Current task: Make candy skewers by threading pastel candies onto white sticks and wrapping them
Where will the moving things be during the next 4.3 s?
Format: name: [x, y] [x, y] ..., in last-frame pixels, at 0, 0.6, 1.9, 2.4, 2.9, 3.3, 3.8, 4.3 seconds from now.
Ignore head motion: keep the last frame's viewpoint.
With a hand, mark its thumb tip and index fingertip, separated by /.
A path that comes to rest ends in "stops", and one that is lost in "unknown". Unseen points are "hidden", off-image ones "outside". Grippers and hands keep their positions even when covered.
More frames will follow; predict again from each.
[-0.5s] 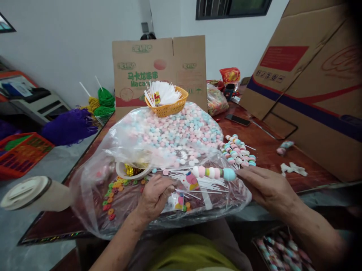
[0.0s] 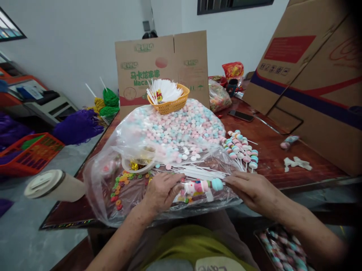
pastel candy skewer: [203, 186] [200, 194] [149, 234] [127, 231] [108, 229] [114, 222] [121, 219] [130, 220]
clear wrapper with colorful print: [193, 187] [191, 197] [149, 234] [127, 233] [107, 232] [113, 226] [121, 225] [129, 225]
gold twist tie: hidden hidden hidden hidden hidden hidden [136, 154] [127, 193]
left hand: [185, 191]/[185, 180] [203, 217]/[200, 203] [161, 207]/[163, 215] [134, 217]/[138, 215] [109, 205]/[116, 207] [113, 196]/[121, 200] [120, 193]/[126, 196] [134, 193]/[138, 198]
right hand: [233, 185]/[223, 185] [207, 191]/[205, 192] [160, 194]/[155, 190] [140, 216]/[147, 224] [138, 163]/[142, 159] [144, 157]/[146, 155] [135, 155]/[137, 155] [130, 197]/[122, 194]

